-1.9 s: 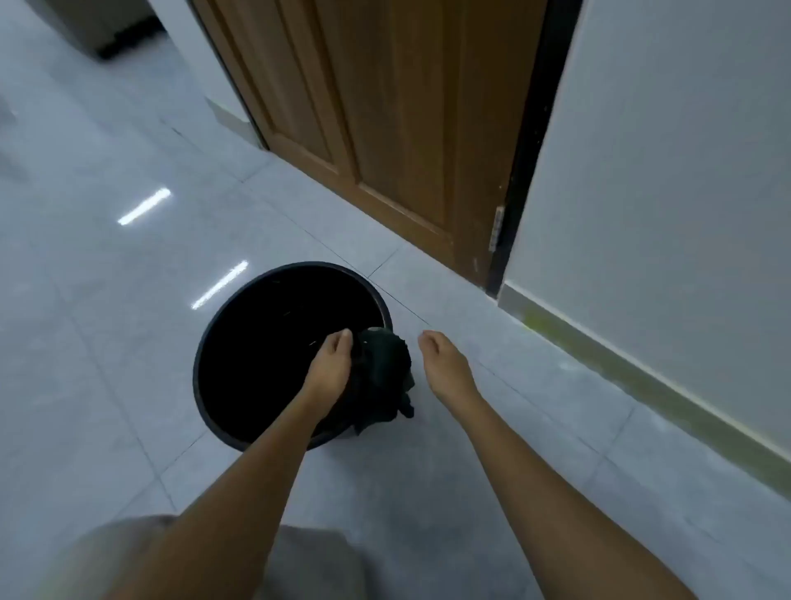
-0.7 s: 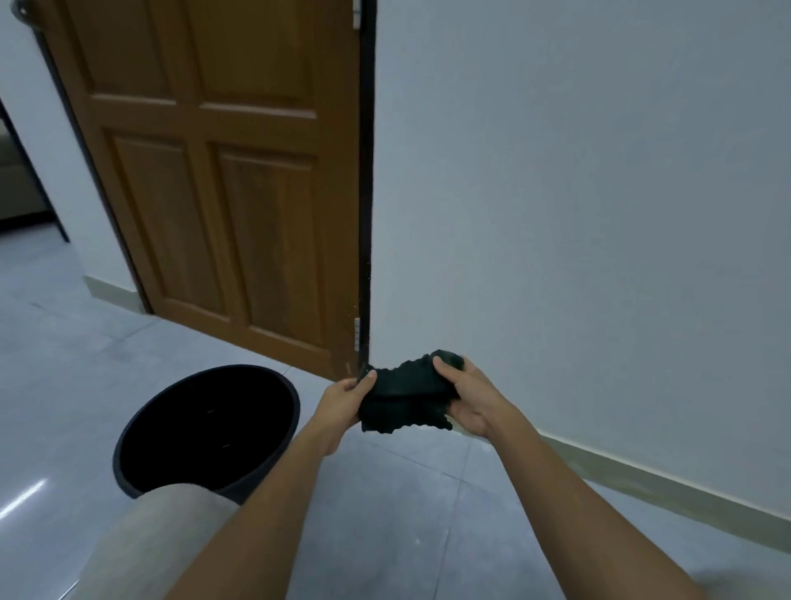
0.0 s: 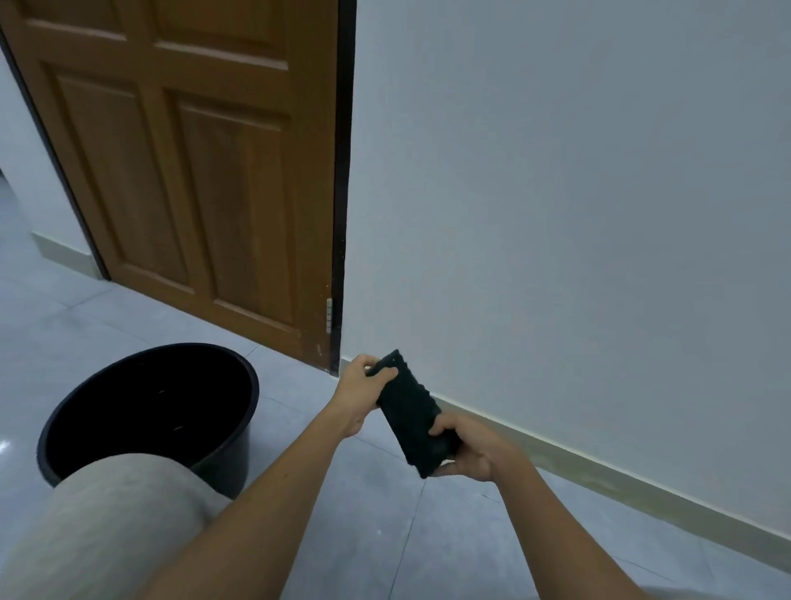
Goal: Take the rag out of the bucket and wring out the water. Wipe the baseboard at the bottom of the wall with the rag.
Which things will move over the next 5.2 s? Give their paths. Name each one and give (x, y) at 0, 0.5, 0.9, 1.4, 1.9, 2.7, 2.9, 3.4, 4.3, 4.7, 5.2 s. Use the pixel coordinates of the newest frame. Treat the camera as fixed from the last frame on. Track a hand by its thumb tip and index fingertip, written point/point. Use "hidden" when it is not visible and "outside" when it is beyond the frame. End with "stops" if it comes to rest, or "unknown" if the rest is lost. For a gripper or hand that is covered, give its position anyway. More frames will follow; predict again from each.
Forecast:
dark green rag: (412, 413) (408, 403) (395, 399) (357, 370) (349, 369) (358, 376) (371, 387) (358, 378) (380, 394) (367, 383) (380, 380)
left hand: (393, 370)/(388, 369) (402, 361)/(401, 345) (339, 385)/(330, 378) (343, 414)/(325, 397) (342, 414)/(322, 400) (341, 415)/(322, 400) (343, 414)/(322, 399) (343, 415)/(324, 400) (343, 417)/(324, 401) (341, 417)/(321, 401) (367, 427)/(344, 408)
right hand: (429, 437)/(419, 430) (402, 387)/(393, 391) (385, 387)/(387, 378) (371, 373)/(353, 362) (350, 373)/(335, 367) (359, 388)/(342, 375) (370, 400)/(354, 386) (355, 389)/(338, 374) (375, 402)/(365, 391) (363, 392)/(346, 382) (381, 392)/(361, 376)

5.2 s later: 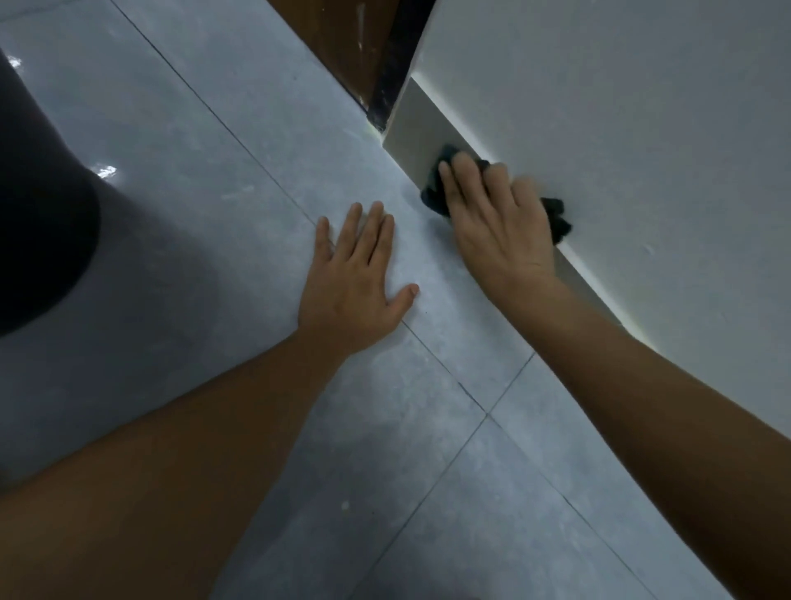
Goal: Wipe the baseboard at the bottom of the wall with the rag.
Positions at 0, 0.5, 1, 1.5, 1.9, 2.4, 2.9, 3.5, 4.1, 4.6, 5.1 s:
dark green rag: (492, 198) (550, 275) (545, 318) (542, 304) (575, 291) (617, 363) (592, 375) (586, 378) (592, 393) (598, 375) (618, 385)
left hand: (412, 284)/(381, 219) (418, 287)/(388, 222) (411, 287)/(382, 223) (418, 288)/(389, 222) (471, 335)/(447, 266) (478, 340)/(459, 270) (473, 342)/(457, 273) (474, 344)/(459, 275) (522, 387)/(500, 318) (533, 394)/(511, 316) (532, 396)/(511, 318)
right hand: (480, 227)/(450, 165) (539, 290)/(502, 236) (539, 332)/(505, 286) (526, 315)/(502, 268) (563, 309)/(541, 248) (610, 368)/(584, 315) (578, 386)/(557, 332) (573, 387)/(559, 337) (577, 399)/(566, 350) (583, 385)/(571, 332) (612, 390)/(591, 336)

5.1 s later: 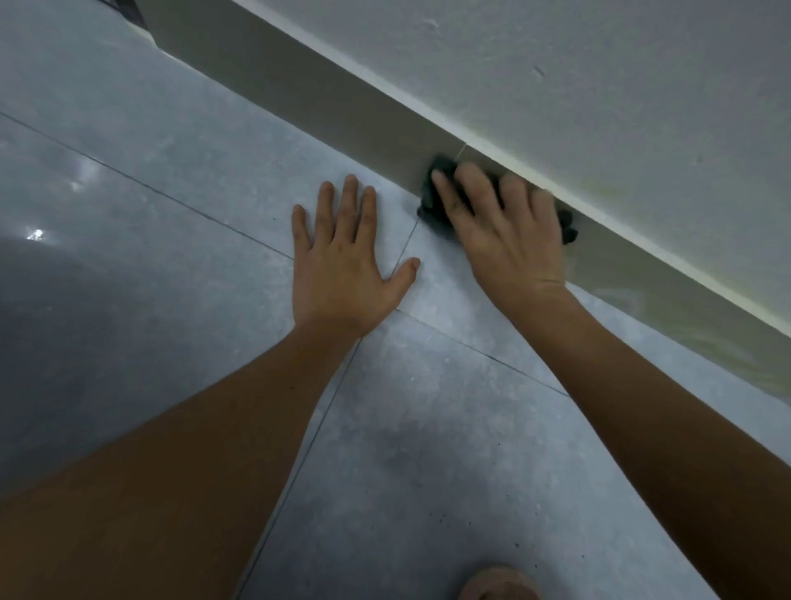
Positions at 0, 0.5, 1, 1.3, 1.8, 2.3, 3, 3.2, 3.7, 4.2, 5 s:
dark green rag: (493, 205) (482, 198) (561, 291) (489, 250) (598, 254) (609, 261) (588, 261) (598, 295) (595, 278) (653, 291) (634, 299)
left hand: (414, 255)/(365, 181) (412, 251)/(363, 177) (416, 255)/(369, 182) (405, 250)/(356, 178) (458, 264)/(409, 197) (462, 269)/(414, 203) (496, 296)/(462, 234) (511, 305)/(470, 234) (514, 312)/(477, 239) (514, 311)/(479, 236) (556, 362)/(549, 293)
right hand: (487, 213)/(449, 164) (467, 208)/(432, 159) (566, 292)/(537, 258) (484, 255)/(469, 224) (600, 247)/(561, 210) (612, 256)/(570, 218) (587, 253)/(554, 218) (594, 287)/(565, 256) (602, 271)/(567, 233) (665, 292)/(625, 244) (640, 289)/(624, 246)

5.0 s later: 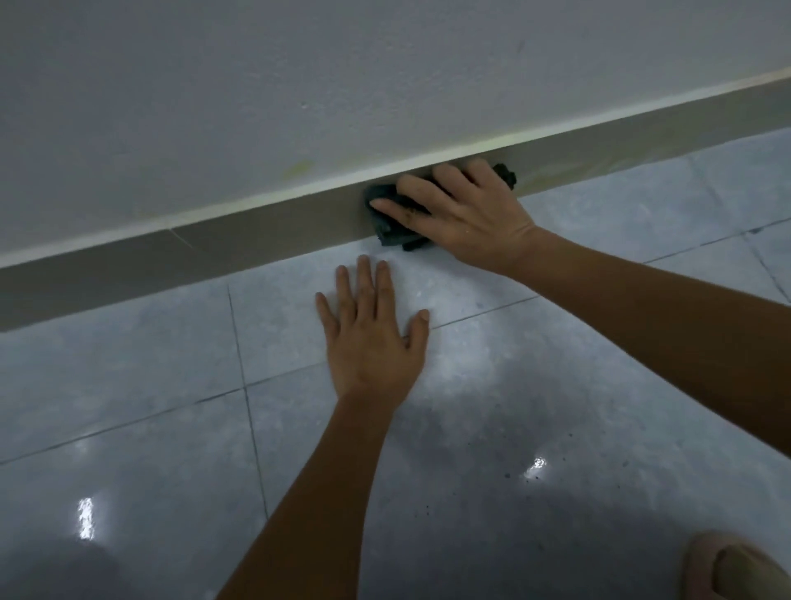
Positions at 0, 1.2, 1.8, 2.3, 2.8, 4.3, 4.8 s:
dark green rag: (435, 208) (452, 226) (452, 205) (471, 199) (475, 227) (521, 213) (407, 238)
left hand: (422, 308)/(377, 258) (391, 301)/(355, 252) (396, 304)/(354, 252) (414, 313)/(365, 252) (412, 312)/(364, 254) (352, 330)/(288, 277) (344, 333)/(274, 280)
right hand: (434, 195)/(385, 179) (446, 217)/(465, 200) (496, 174)/(488, 180) (516, 174)/(515, 175) (488, 197)/(498, 197) (510, 221)/(518, 202) (406, 258)/(406, 244)

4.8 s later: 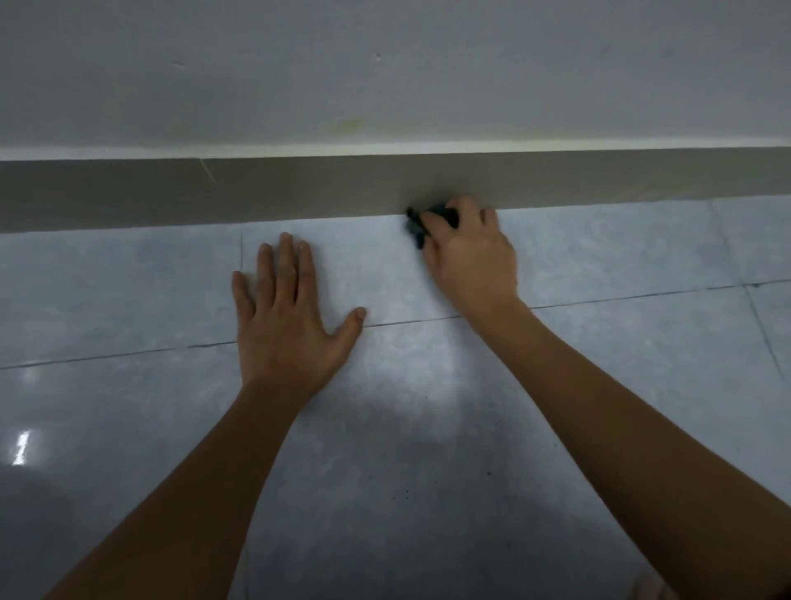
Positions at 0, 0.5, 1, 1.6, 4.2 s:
dark green rag: (436, 224) (542, 199) (590, 195) (653, 199) (687, 230)
left hand: (359, 305)/(297, 238) (509, 298)/(479, 228) (514, 303)/(482, 238) (565, 285)/(542, 217) (564, 284)/(542, 216)
right hand: (431, 244)/(433, 229) (611, 190)/(602, 194) (645, 188)/(623, 182) (716, 184)/(700, 178) (716, 207)/(723, 210)

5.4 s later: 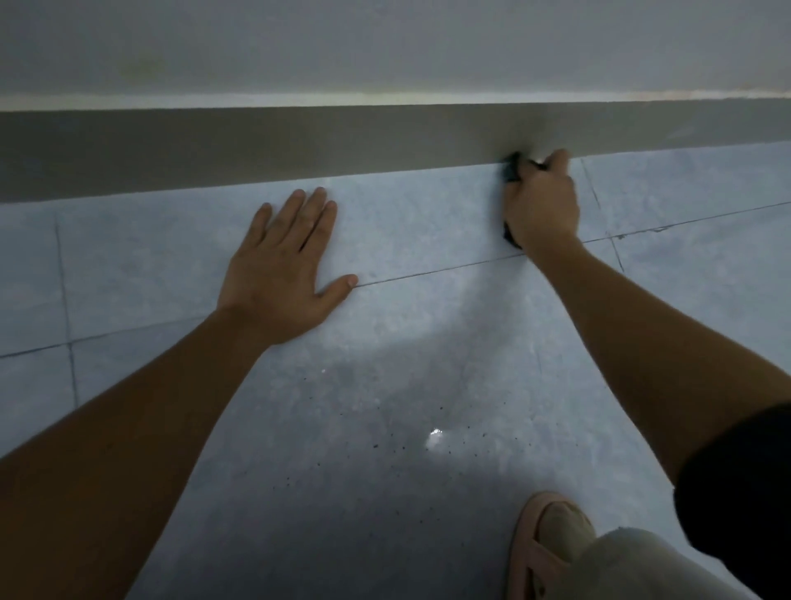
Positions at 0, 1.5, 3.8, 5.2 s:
dark green rag: (520, 192) (362, 198) outside outside
left hand: (354, 270)/(327, 198) (155, 281)/(77, 209) outside outside
right hand: (513, 177)/(521, 176) (357, 210)/(354, 188) outside outside

